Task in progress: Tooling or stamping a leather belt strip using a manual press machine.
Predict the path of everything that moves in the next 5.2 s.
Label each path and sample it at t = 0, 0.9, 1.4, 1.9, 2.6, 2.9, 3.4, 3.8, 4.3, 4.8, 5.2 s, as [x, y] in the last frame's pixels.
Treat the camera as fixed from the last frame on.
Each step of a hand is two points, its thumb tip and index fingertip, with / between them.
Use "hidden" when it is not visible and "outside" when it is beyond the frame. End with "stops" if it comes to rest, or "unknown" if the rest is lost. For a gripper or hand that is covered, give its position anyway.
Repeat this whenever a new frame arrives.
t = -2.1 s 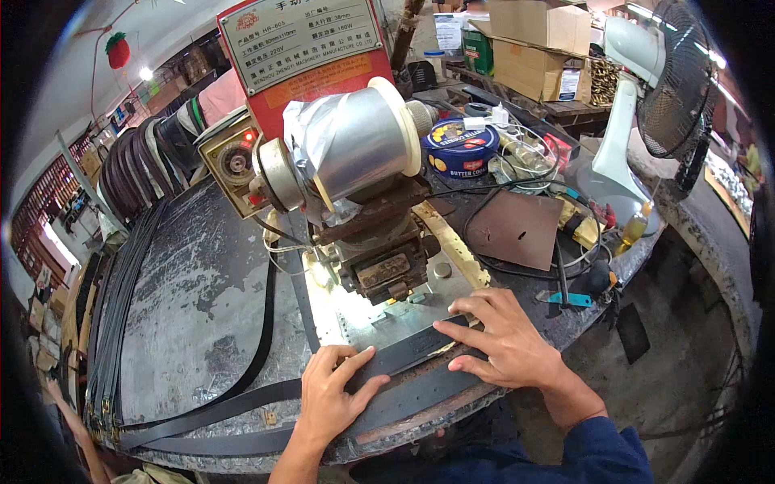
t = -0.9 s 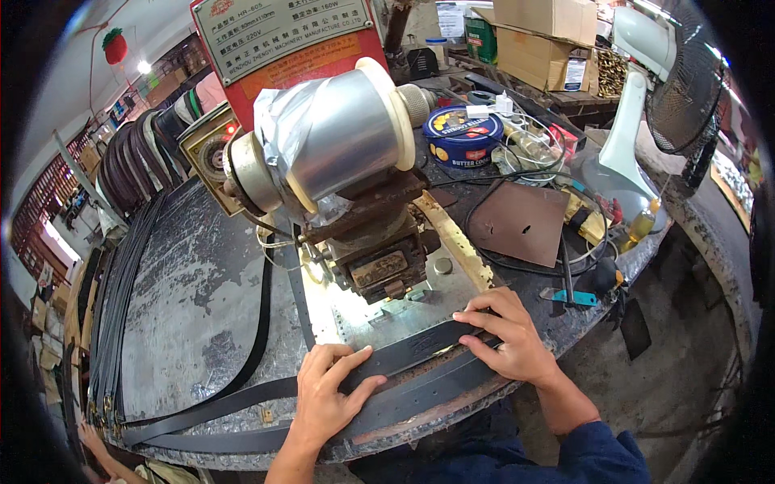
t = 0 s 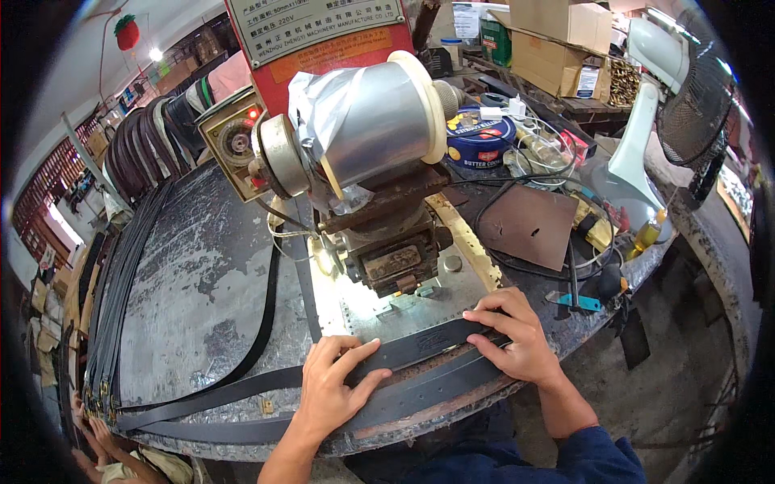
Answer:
black leather belt strip: [303, 376] [301, 375] [295, 372] [285, 364] [275, 353] [281, 349] [283, 352] [290, 346] [289, 348] stops
left hand: [388, 376]/[377, 345] [385, 370]/[373, 340] [378, 360]/[364, 331] [368, 336]/[358, 310] [366, 314]/[362, 290] [370, 314]/[365, 290] [376, 316]/[373, 291] [378, 317]/[376, 293] stops
right hand: [472, 341]/[469, 316] [469, 336]/[467, 312] [464, 323]/[469, 303] [453, 304]/[456, 289] [450, 329]/[452, 311] [433, 350]/[432, 327] [394, 400]/[395, 334] [396, 402]/[395, 334] [404, 407]/[393, 336] [407, 409]/[391, 337] [409, 412]/[396, 337]

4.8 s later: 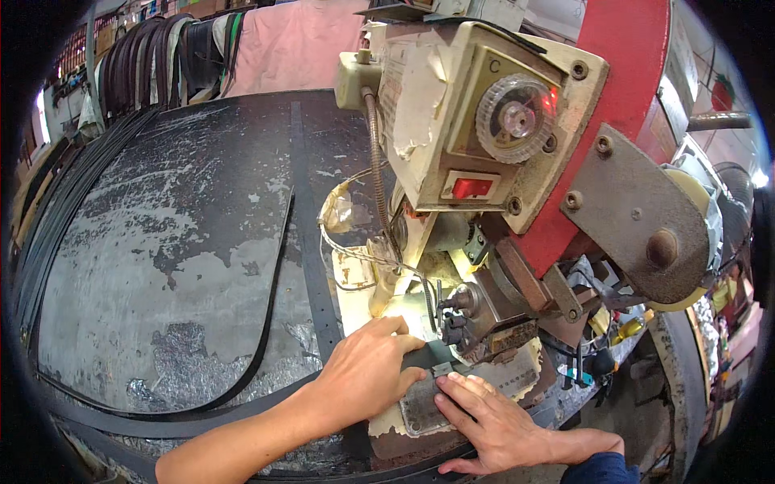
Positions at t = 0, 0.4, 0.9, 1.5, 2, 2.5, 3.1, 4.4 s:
black leather belt strip: [291, 392] [290, 394] [290, 394] [290, 395] [292, 395] [301, 385] [316, 473] outside
left hand: [424, 376]/[417, 345] [422, 377]/[417, 346] [423, 377]/[418, 346] [423, 375]/[420, 345] [424, 376]/[421, 346] [421, 375]/[415, 343] [432, 431]/[428, 387] [453, 460]/[450, 432]

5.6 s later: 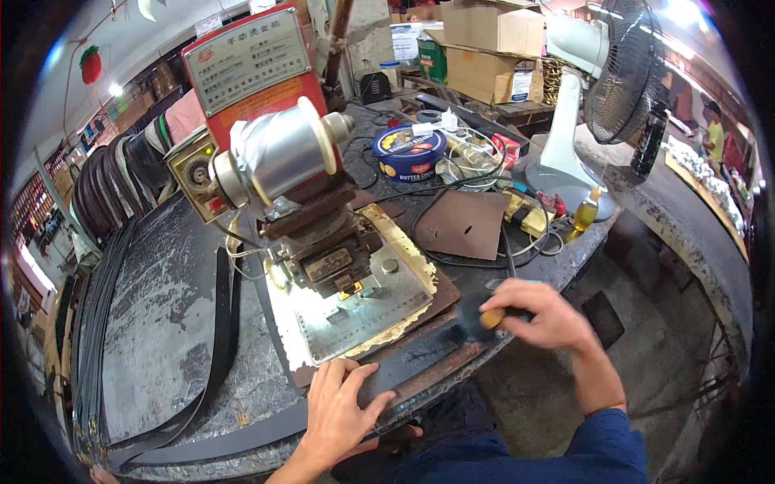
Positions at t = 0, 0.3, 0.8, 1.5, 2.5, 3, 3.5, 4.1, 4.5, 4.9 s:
stack of black leather belt strips: [291, 420] [293, 419] [288, 423] [289, 421] [280, 426] [285, 423] [289, 421] [275, 427] [282, 426] [294, 420]
round brush with wooden handle: [484, 318] [448, 349] [458, 331] [465, 328] [420, 346] [478, 315] [464, 323] [434, 342] [449, 332] [522, 313]
left hand: [391, 399]/[373, 369] [391, 393]/[373, 366] [347, 366]/[336, 355] [364, 371]/[342, 354] [351, 383]/[342, 361] [357, 384]/[342, 359] [372, 383]/[354, 354] [340, 379]/[332, 358] [356, 382]/[345, 356] [398, 392]/[376, 359]
right hand: [502, 326]/[484, 311] [469, 355]/[447, 343] [473, 341]/[455, 323] [483, 337]/[464, 323] [440, 352]/[423, 336] [495, 323]/[481, 314] [483, 334]/[467, 321] [451, 350]/[436, 334] [464, 341]/[453, 332] [535, 323]/[525, 311]

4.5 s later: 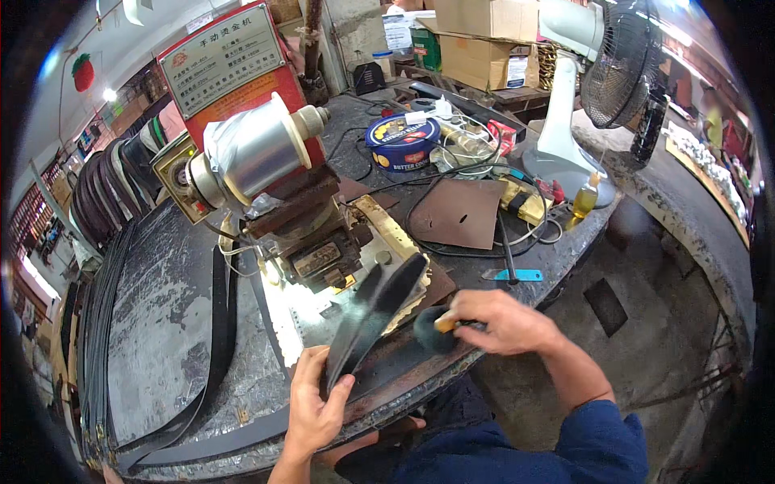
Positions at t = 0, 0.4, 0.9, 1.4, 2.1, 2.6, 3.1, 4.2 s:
black leather belt strip: hidden hidden hidden hidden hidden [234, 382] [231, 364] [239, 365]
round brush with wooden handle: [441, 325] [515, 304] [414, 343] [446, 337] [557, 243] [543, 242] [543, 242] hidden
press lever with red knob: [312, 27] [312, 27] [312, 27] [312, 27] [312, 27] [312, 27] [312, 27] outside
left hand: [349, 378]/[338, 352] [392, 387]/[369, 354] [341, 373]/[330, 352] [345, 373]/[331, 351] [387, 387]/[364, 355] [323, 334]/[310, 310] [304, 318]/[297, 296] [318, 318]/[310, 293]
right hand: [457, 334]/[446, 325] [530, 314]/[519, 303] [433, 347]/[418, 336] [466, 342]/[452, 337] [552, 256]/[564, 248] [551, 232]/[558, 232] [521, 147]/[516, 116] unknown

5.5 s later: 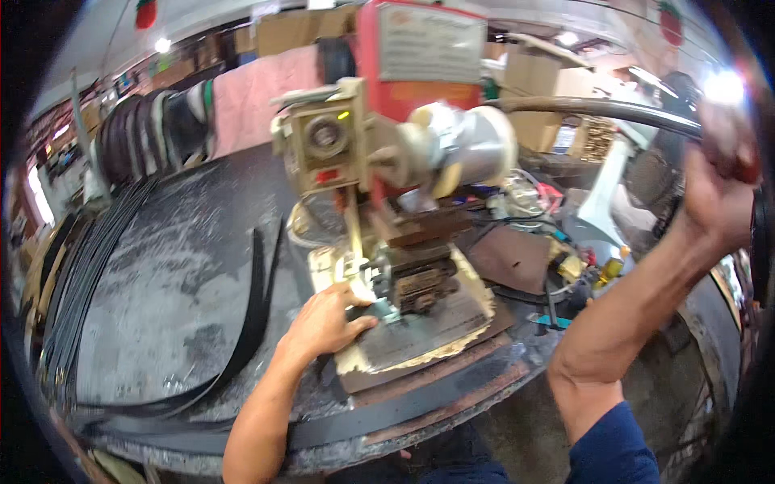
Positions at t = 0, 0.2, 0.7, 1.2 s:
press lever with red knob: [612, 109] [669, 130] [628, 113] [671, 118]
left hand: [372, 324]/[365, 305] [355, 325]/[347, 307] [353, 320]/[354, 305] [370, 326]/[359, 307]

